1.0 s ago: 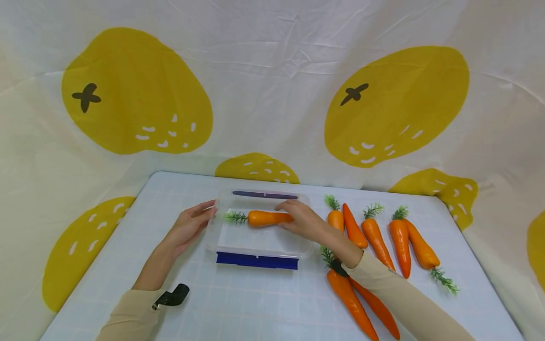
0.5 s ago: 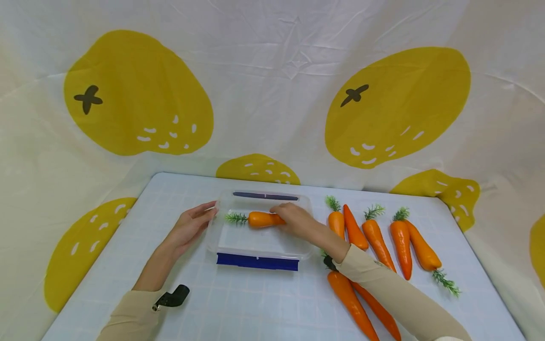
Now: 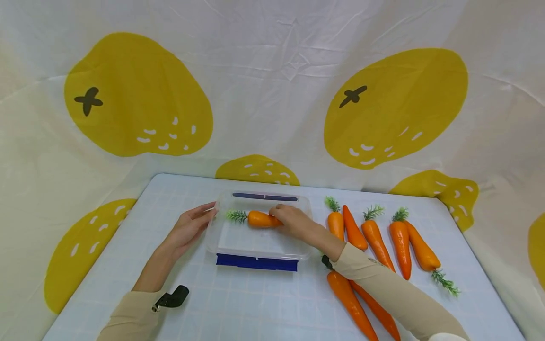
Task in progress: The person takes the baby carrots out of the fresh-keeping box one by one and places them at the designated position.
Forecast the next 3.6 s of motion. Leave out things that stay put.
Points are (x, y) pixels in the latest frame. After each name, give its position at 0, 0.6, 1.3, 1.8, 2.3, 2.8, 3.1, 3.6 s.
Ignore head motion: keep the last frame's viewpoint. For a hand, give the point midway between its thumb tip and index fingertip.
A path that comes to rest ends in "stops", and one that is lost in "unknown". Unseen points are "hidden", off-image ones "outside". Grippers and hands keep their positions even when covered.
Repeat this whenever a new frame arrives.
orange toy carrot with green leaves: (267, 221) (272, 213) (289, 201) (319, 203) (351, 220) (376, 244) (381, 262) (387, 280)
right hand: (271, 224) (278, 220) (295, 210) (324, 213) (358, 232) (379, 258) (386, 275) (395, 295)

